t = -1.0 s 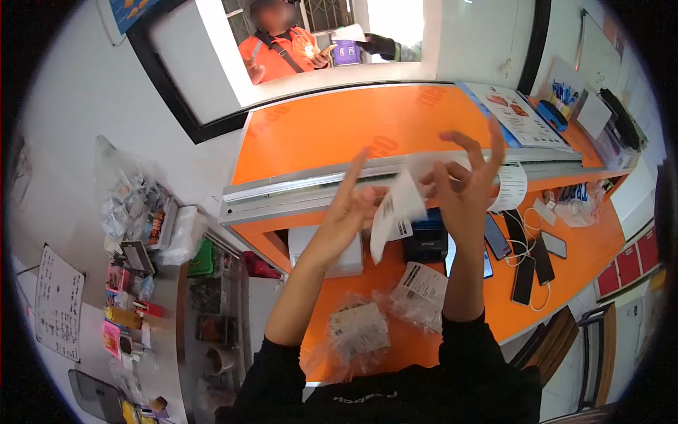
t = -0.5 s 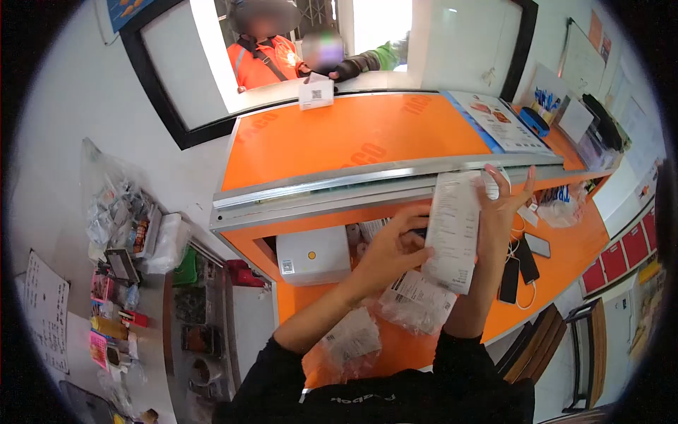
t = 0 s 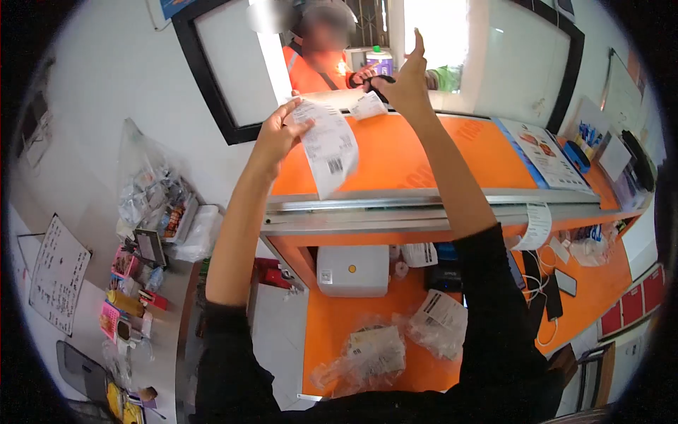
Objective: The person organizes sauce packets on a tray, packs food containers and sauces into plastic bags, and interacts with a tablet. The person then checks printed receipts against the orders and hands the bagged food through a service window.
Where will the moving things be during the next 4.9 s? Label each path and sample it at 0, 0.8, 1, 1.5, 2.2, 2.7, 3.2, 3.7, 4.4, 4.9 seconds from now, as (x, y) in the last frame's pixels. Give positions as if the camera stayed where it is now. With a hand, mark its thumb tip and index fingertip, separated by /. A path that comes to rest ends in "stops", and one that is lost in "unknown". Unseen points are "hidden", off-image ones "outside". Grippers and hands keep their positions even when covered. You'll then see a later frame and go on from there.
long printed receipt: (326, 146) (319, 113) (318, 113) (319, 115) (333, 106) hidden hidden hidden hidden hidden
short printed receipt with QR code: (369, 106) (377, 100) (379, 98) (383, 98) (353, 238) (367, 313) (390, 352) (392, 362) (383, 353) (451, 350)
clear plastic bag with food container: (371, 357) (371, 357) (371, 357) (371, 357) (371, 357) (371, 357) (360, 357) (376, 375) (373, 375) (401, 413)
left hand: (311, 120)/(300, 102) (314, 120)/(305, 108) (316, 119)/(308, 116) (316, 118)/(308, 116) (360, 258)/(349, 226) (366, 321)/(358, 298) (370, 321)/(374, 319) (388, 383)/(405, 353) (364, 377)/(360, 342) (415, 365)/(417, 330)
right hand: (379, 77)/(421, 31) (381, 95)/(381, 51) (387, 92)/(389, 48) (395, 85)/(400, 43) (393, 238)/(474, 175) (372, 336)/(401, 275) (404, 372)/(428, 336) (419, 377)/(435, 360) (402, 374)/(414, 357) (394, 355)/(431, 316)

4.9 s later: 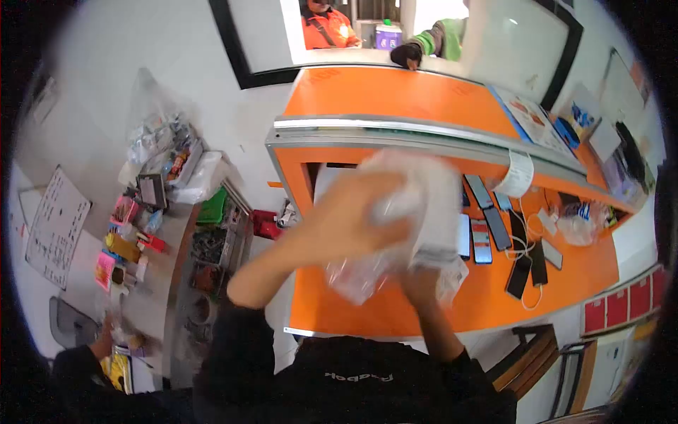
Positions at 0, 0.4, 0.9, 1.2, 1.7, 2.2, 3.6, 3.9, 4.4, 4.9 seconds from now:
clear plastic bag with food container: (390, 223) (425, 77) (407, 71) (263, 126) hidden hidden hidden hidden hidden hidden
metal tray of sauce packets: (207, 278) (207, 278) (207, 278) (207, 278) (207, 278) (208, 272) (219, 271) (215, 271) stops
left hand: (402, 223)/(403, 188) (397, 49)/(377, 42) (291, 199)/(284, 181) (254, 310)/(256, 310) (224, 314)/(230, 314) (217, 291)/(218, 288) (220, 284)/(217, 279) (217, 294)/(215, 290) (192, 327)/(190, 325) (133, 401)/(130, 400)
right hand: (382, 259)/(417, 223) (445, 77)/(457, 80) (451, 85)/(471, 78) (245, 239)/(253, 229) (229, 293)/(233, 292) (225, 282)/(229, 283) (254, 291)/(257, 287) (248, 288)/(250, 286) (250, 289)/(254, 287) (227, 279)/(231, 273)

